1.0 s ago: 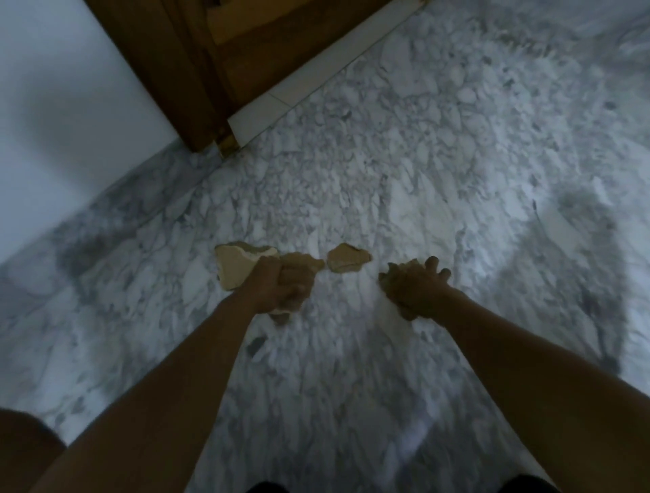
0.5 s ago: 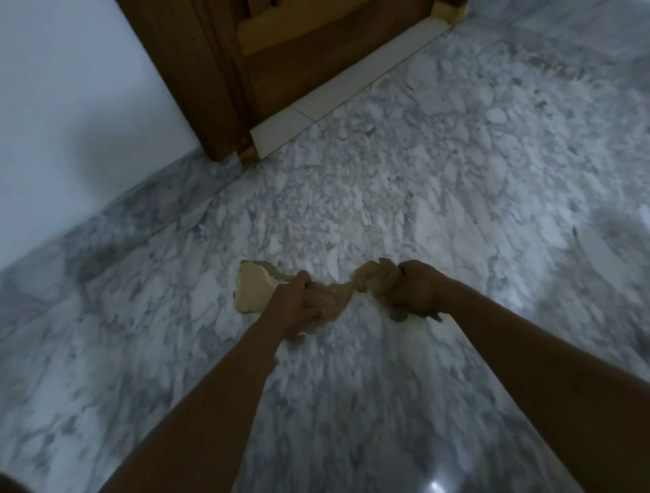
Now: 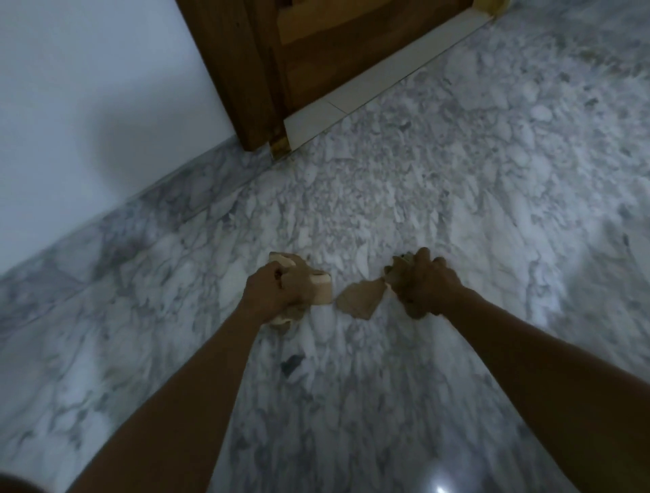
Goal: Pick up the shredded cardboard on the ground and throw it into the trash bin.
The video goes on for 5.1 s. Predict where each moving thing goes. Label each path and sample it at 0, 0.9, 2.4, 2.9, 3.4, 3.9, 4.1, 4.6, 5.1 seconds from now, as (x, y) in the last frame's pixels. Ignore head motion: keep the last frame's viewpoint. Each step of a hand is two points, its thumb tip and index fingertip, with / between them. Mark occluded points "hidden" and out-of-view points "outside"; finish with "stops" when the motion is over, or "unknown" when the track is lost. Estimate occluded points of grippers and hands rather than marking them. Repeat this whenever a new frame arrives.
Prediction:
small bunch of torn cardboard: (403, 280) (363, 300) hidden hidden hidden hidden hidden hidden hidden
left hand: (315, 293)/(291, 281) (308, 296)/(272, 286) unknown
right hand: (400, 300)/(419, 266) (360, 321)/(376, 282) unknown

